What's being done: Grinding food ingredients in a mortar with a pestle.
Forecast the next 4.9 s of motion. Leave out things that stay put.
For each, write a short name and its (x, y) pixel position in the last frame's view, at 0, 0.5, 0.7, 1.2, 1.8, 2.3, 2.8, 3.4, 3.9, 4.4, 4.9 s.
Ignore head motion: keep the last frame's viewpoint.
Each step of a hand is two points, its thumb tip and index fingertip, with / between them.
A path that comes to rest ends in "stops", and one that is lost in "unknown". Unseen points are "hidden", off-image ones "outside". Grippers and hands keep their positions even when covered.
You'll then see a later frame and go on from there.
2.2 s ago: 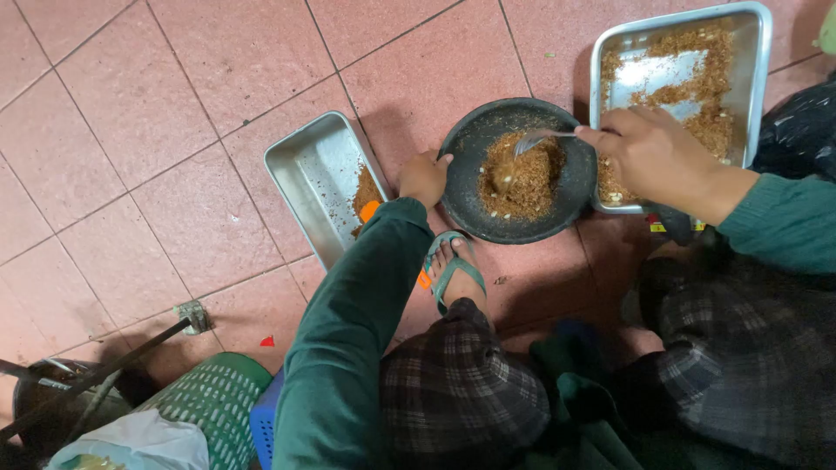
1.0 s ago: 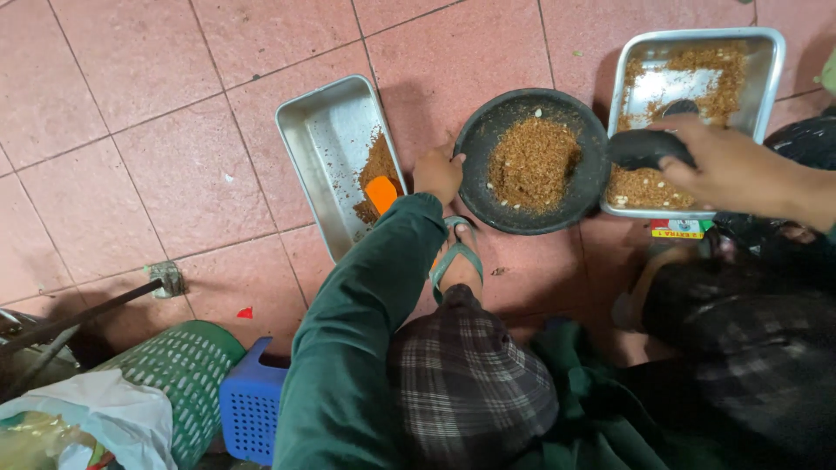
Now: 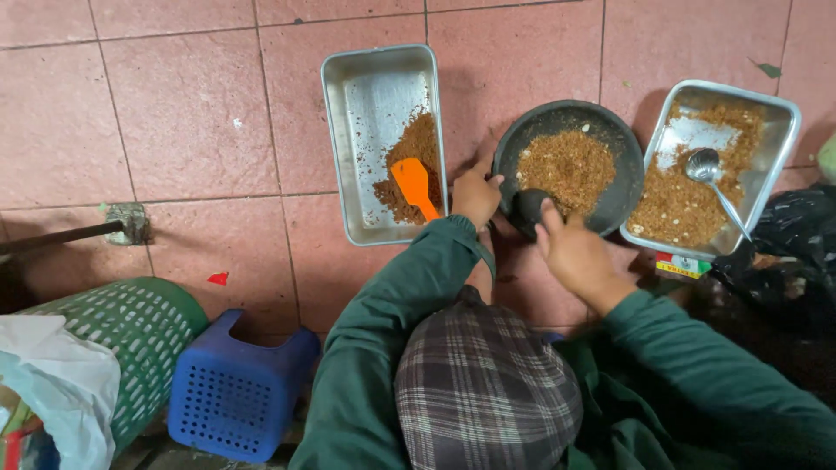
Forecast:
dark stone pestle: (536, 211) (522, 203) (524, 183) (524, 160) (516, 209) (516, 207) (524, 194) (513, 188) (545, 225) (519, 191) (516, 186)
left hand: (501, 177)/(493, 152) (499, 196)/(490, 168) (494, 196)/(489, 165) (488, 192)/(480, 158) stops
right hand: (537, 233)/(548, 203) (520, 231)/(523, 202) (530, 187)/(539, 167) (532, 159)/(539, 142) (518, 239)/(521, 210) (516, 223)/(520, 192) (533, 202)/(540, 178) (523, 199)/(531, 176) (556, 252)/(551, 221) (523, 214)/(530, 188) (524, 206)/(530, 180)

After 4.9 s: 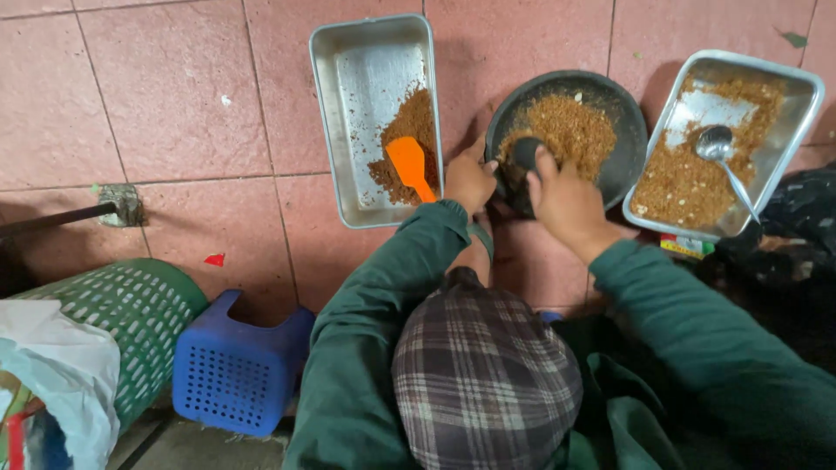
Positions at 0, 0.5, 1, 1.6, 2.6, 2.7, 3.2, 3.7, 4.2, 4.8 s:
dark stone pestle: (530, 155) (534, 157) (521, 168) (549, 116) (534, 189) (537, 173) (532, 173) (535, 154) (549, 137) (596, 106)
right hand: (531, 180)/(540, 153) (537, 174)/(545, 144) (521, 200)/(519, 169) (551, 124)/(560, 108) (536, 203)/(543, 171) (535, 211)/(543, 181) (529, 202)/(539, 172) (528, 182)/(537, 150) (555, 135)/(564, 120) (604, 98)/(616, 92)

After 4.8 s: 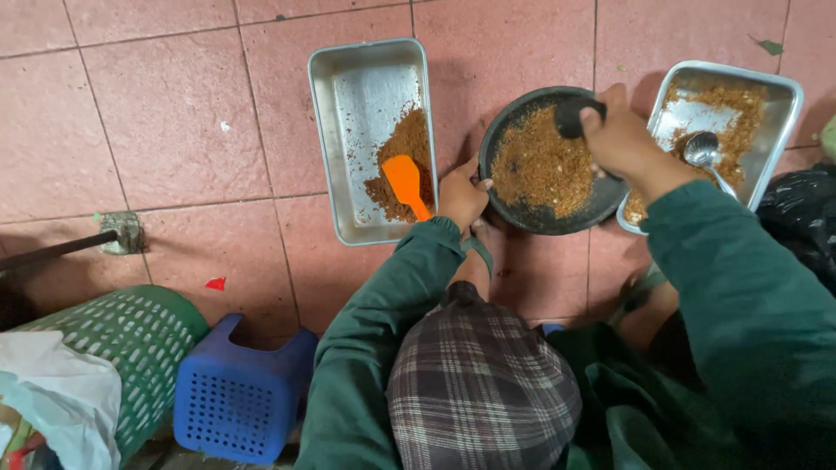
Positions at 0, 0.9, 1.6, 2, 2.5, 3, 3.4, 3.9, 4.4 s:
dark stone pestle: (579, 117) (535, 167) (535, 179) (529, 183) (522, 172) (521, 161) (526, 148) (545, 115) (524, 157)
right hand: (585, 110)/(597, 103) (537, 181)/(546, 156) (533, 211)/(530, 185) (527, 213)/(530, 186) (518, 200)/(526, 171) (523, 177)/(532, 152) (529, 170)/(541, 146) (545, 126)/(557, 105) (525, 174)/(537, 150)

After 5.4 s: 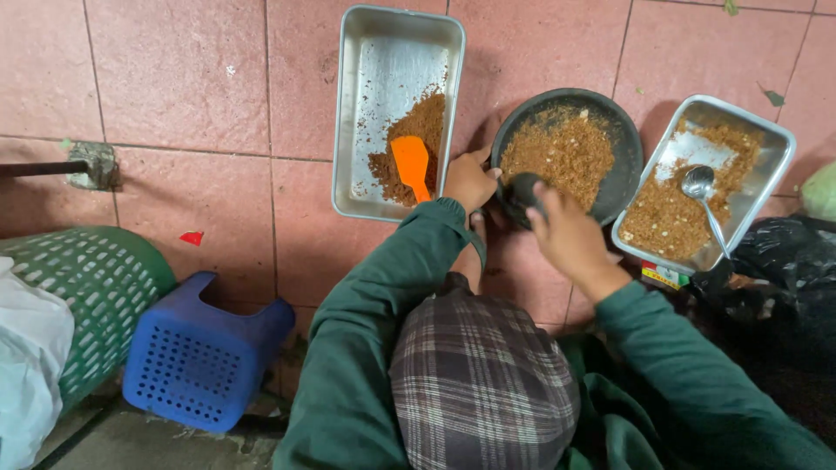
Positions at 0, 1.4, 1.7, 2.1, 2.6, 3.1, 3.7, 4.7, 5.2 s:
dark stone pestle: (526, 195) (541, 176) (581, 171) (546, 155) (549, 120) (556, 182) (537, 170) (530, 155) (534, 135)
left hand: (499, 172)/(498, 145) (496, 173)/(490, 146) (496, 173)/(488, 137) (494, 172)/(486, 130) (494, 174)/(488, 133) (494, 174)/(489, 134) (494, 175)/(487, 138) (493, 167)/(485, 154) (491, 165)/(490, 135)
right hand: (529, 213)/(540, 184) (529, 204)/(539, 177) (580, 188)/(593, 164) (545, 170)/(557, 153) (553, 128)/(568, 115) (558, 198)/(569, 170) (529, 198)/(544, 170) (528, 180)/(536, 153) (536, 148)/(544, 126)

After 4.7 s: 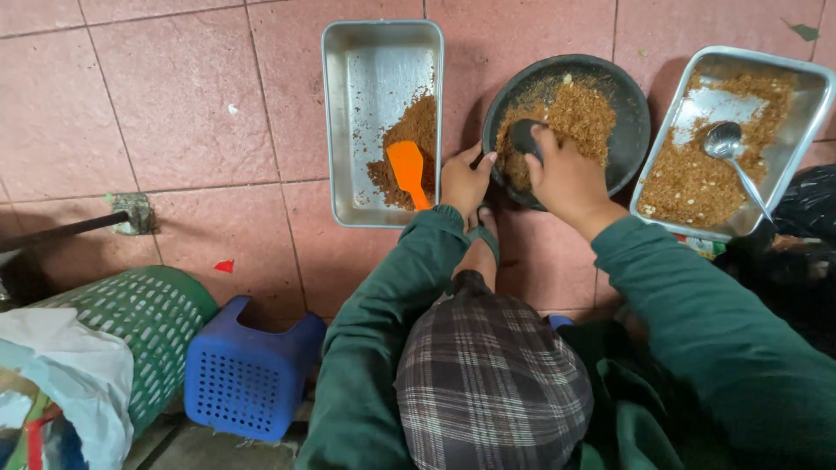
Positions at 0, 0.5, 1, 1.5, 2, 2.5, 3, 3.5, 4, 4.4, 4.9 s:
dark stone pestle: (528, 138) (528, 118) (531, 155) (555, 164) (531, 187) (530, 187) (531, 161) (529, 168) (537, 143) stops
left hand: (492, 155)/(484, 142) (490, 153)/(485, 122) (491, 154)/(485, 127) (491, 158)/(476, 115) (489, 162)/(483, 120) stops
right hand: (528, 165)/(534, 136) (532, 131)/(539, 107) (534, 172)/(540, 143) (561, 181)/(567, 146) (526, 203)/(532, 172) (535, 225)/(528, 200) (525, 191)/(531, 162) (526, 190)/(534, 159) (535, 170)/(540, 142) (536, 164)/(548, 140) (538, 167)/(549, 137)

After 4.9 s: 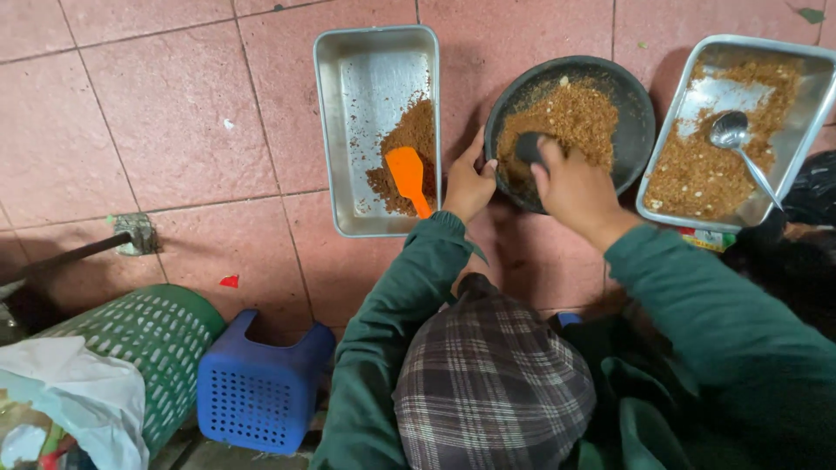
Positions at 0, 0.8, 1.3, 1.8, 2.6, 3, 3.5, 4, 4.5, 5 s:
dark stone pestle: (532, 149) (542, 157) (530, 159) (532, 171) (536, 140) (547, 113) (540, 137) (537, 191) (530, 155) (534, 162)
left hand: (494, 163)/(483, 123) (494, 170)/(483, 132) (497, 174)/(477, 129) (497, 176)/(482, 133) (499, 177)/(486, 132) (502, 179)/(487, 135) (503, 183)/(489, 141) (502, 180)/(487, 137) (499, 185)/(491, 149) (502, 185)/(491, 146)
right hand: (535, 170)/(546, 140) (537, 178)/(548, 151) (524, 185)/(532, 155) (526, 200)/(533, 168) (538, 148)/(548, 127) (546, 115)/(557, 95) (542, 145)/(551, 126) (534, 213)/(537, 182) (524, 188)/(527, 157) (527, 188)/(536, 159)

